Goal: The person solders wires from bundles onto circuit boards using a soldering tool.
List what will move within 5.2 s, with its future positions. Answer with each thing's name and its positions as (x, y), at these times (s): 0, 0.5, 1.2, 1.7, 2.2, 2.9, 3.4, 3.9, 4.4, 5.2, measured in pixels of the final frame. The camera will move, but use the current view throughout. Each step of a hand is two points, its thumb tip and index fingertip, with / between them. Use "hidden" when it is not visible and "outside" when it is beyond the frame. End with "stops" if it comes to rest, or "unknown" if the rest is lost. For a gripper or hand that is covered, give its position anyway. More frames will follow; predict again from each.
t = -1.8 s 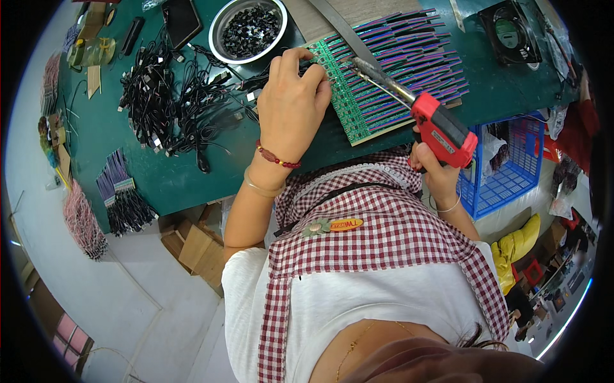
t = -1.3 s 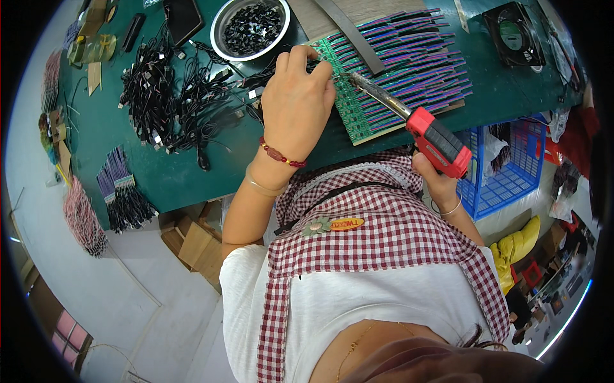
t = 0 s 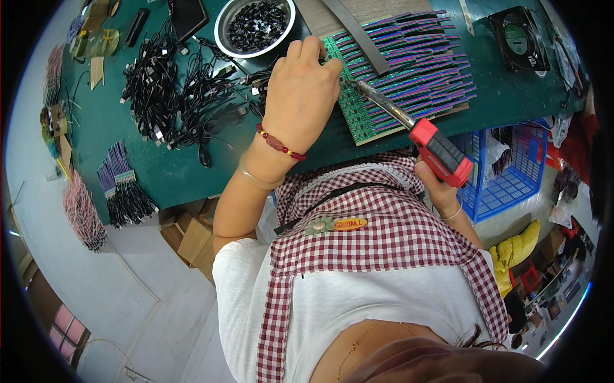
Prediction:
red soldering gun: (434, 147) (436, 146) (445, 141) (455, 133) (469, 121) (435, 73) (426, 81) (414, 75) (421, 76) (462, 119)
black USB cable: (260, 90) (260, 90) (261, 89) (260, 90) (286, 81) (286, 81) (286, 81) (286, 81) (286, 81) hidden
black USB cable: (221, 116) (221, 116) (221, 116) (221, 116) (263, 120) (285, 112) (341, 125) (333, 136) (342, 124) (316, 69)
left hand: (331, 78)/(330, 73) (331, 78)/(330, 73) (332, 77)/(332, 71) (324, 78)/(328, 66) (261, 125)/(263, 112) (288, 119)/(266, 93) (357, 126)/(353, 117) (355, 121)/(350, 124) (357, 122)/(352, 120) (334, 87)/(332, 83)
right hand: (413, 167)/(417, 155) (416, 164)/(419, 152) (425, 161)/(429, 139) (430, 152)/(431, 130) (443, 139)/(440, 116) (386, 108)/(391, 87) (380, 124)/(386, 95) (377, 118)/(379, 107) (391, 118)/(393, 103) (432, 140)/(434, 117)

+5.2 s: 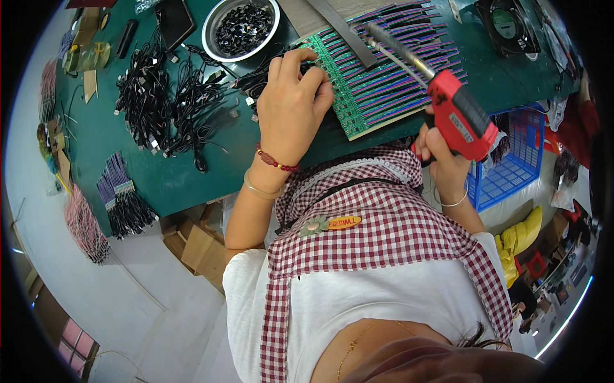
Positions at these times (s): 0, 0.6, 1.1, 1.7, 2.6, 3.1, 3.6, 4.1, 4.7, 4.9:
red soldering gun: (456, 107) (430, 139) (439, 141) (435, 145) (465, 110) (473, 122) (484, 130) (478, 140) (491, 149) (490, 139)
black USB cable: (304, 67) (310, 68) (310, 67) (309, 69) (278, 102) stops
left hand: (323, 84)/(321, 80) (323, 83)/(322, 80) (324, 83)/(321, 79) (324, 82)/(321, 78) (368, 240)/(376, 204) outside outside outside outside outside
right hand: (426, 130)/(426, 107) (409, 162)/(411, 149) (420, 161)/(422, 139) (412, 168)/(414, 153) (448, 134)/(446, 106) (448, 142)/(446, 116) (455, 145)/(453, 119) (457, 159)/(452, 129) (463, 168)/(460, 139) (464, 162)/(460, 136)

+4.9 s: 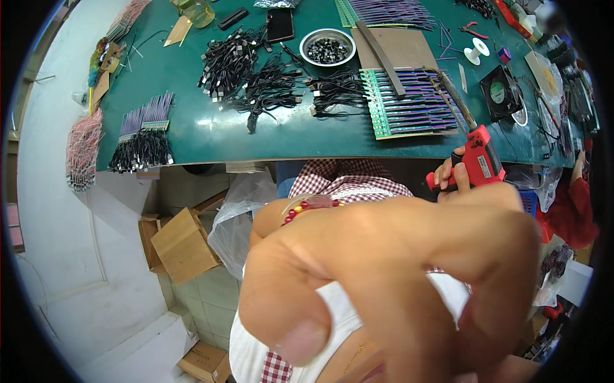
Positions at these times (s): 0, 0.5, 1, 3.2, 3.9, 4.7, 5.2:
red soldering gun: (481, 152) (482, 142) (489, 130) (430, 104) (432, 102) (422, 107) (456, 158)
black USB cable: (295, 58) (310, 52) (291, 35) (369, 132) (366, 126) (370, 129) (369, 99)
left hand: (188, 329)/outside (302, 53)/(305, 47) (292, 47)/(295, 35) (384, 129)/(379, 124) (380, 125)/(378, 120) (386, 125)/(386, 120) (380, 110)/(381, 106)
right hand: (462, 167)/(461, 152) (467, 150)/(464, 139) (470, 137)/(469, 126) (402, 125)/(406, 118) (404, 122)/(407, 114) (399, 128)/(400, 125) (437, 168)/(436, 157)

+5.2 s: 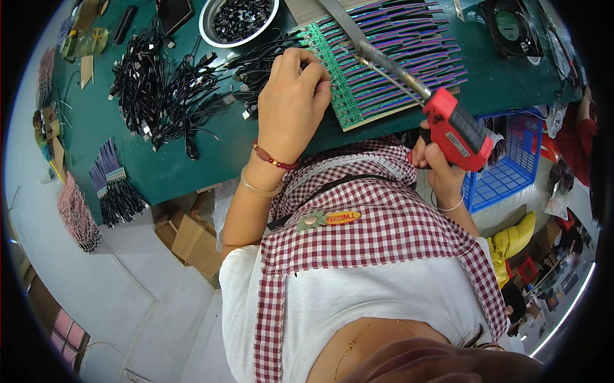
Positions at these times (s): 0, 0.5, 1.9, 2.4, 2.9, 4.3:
red soldering gun: (451, 123) (432, 139) (434, 143) (430, 144) (437, 143) (438, 147)
black USB cable: (303, 67) (253, 105) stops
right hand: (425, 145)/(422, 120) (411, 160)/(413, 150) (411, 163)/(414, 149) (408, 164)/(412, 150) (416, 162)/(419, 139) (412, 167)/(416, 156)

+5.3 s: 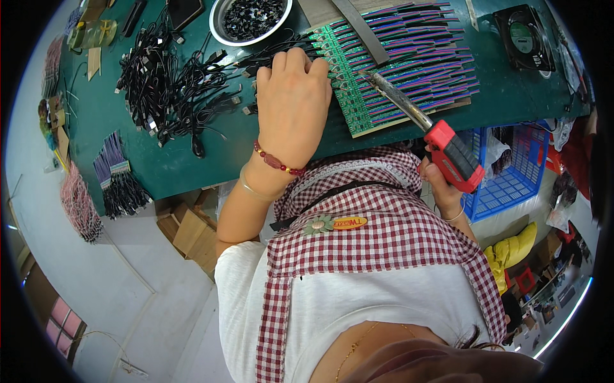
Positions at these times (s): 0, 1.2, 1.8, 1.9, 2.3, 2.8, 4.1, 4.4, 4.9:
red soldering gun: (448, 149) (446, 148) (447, 148) (450, 147) (458, 144) (474, 123) (405, 87) (422, 77) (411, 82)
black USB cable: (253, 106) (260, 108) (260, 109) (260, 109) (251, 111) (285, 103) stops
black USB cable: (216, 103) (216, 103) (216, 103) (216, 103) (216, 103) (222, 111) (314, 131) (321, 135) (335, 140)
left hand: (323, 80)/(319, 75) (336, 77)/(333, 76) (336, 77)/(332, 76) (336, 77)/(332, 76) (325, 78)/(323, 76) (212, 123)/(205, 118) (314, 128)/(285, 108) (347, 123)/(337, 122) (358, 129)/(348, 128)
right hand: (425, 168)/(429, 143) (423, 167)/(428, 146) (424, 166)/(428, 144) (425, 165)/(429, 143) (430, 162)/(434, 140) (447, 141)/(443, 116) (364, 119)/(374, 99) (375, 121)/(384, 87) (368, 124)/(373, 104)

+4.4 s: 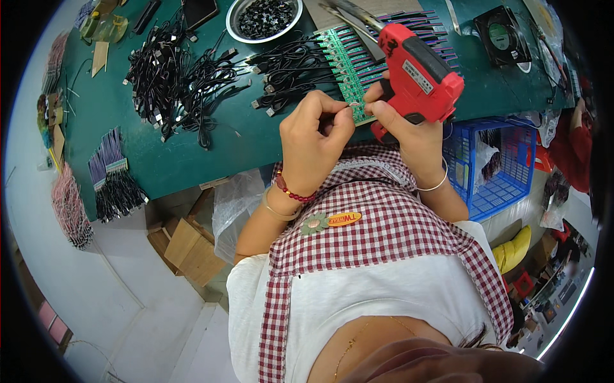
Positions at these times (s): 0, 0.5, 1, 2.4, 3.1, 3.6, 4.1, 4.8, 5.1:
red soldering gun: (413, 69) (404, 74) (408, 71) (403, 73) (407, 78) (407, 73) (440, 133) (428, 150) (439, 147)
black USB cable: (326, 122) (340, 126) (340, 135) (335, 130) (339, 128) (344, 124) (326, 84) (324, 70) (324, 69)
left hand: (348, 112)/(339, 112) (358, 119)/(350, 118) (368, 133)/(361, 132) (353, 129)/(344, 128) (357, 123)/(350, 123) (357, 119)/(355, 117) (336, 94)/(328, 95) (339, 90)/(329, 93) (340, 90)/(330, 93)
right hand: (374, 109)/(380, 80) (368, 111)/(372, 94) (382, 121)/(378, 89) (373, 118)/(379, 83) (382, 116)/(382, 107) (375, 106)/(374, 96) (422, 153)/(422, 133) (410, 167)/(414, 161) (417, 168)/(418, 158)

